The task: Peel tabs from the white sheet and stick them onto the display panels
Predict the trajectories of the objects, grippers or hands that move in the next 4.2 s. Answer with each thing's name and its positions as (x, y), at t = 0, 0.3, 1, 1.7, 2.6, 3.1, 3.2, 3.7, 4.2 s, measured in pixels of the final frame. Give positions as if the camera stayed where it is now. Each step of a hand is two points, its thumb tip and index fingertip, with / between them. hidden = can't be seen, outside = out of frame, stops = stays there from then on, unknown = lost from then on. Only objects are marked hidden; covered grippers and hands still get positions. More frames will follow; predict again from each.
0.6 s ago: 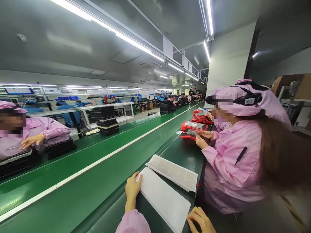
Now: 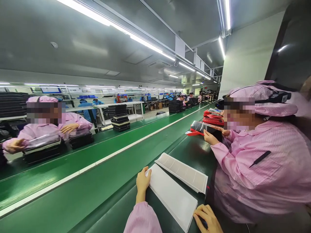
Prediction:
white sheet of adhesive tabs: (182, 172) (182, 172) (182, 172) (182, 172) (182, 172) (180, 168) (180, 167) (179, 170) (170, 193)
left hand: (150, 170)/(149, 167) (140, 170)/(141, 168) (147, 173)/(146, 170) (149, 172)/(146, 168) (150, 173)/(147, 171) (147, 172)/(144, 170) (147, 172)/(144, 171) (145, 174)/(143, 172) (144, 177)/(143, 174)
right hand: (195, 214)/(193, 219) (181, 213)/(180, 196) (172, 214)/(173, 183) (172, 212)/(174, 187) (191, 189)/(187, 181) (195, 184)/(190, 182) (194, 183)/(190, 182) (193, 173)/(192, 176) (181, 205)/(180, 214)

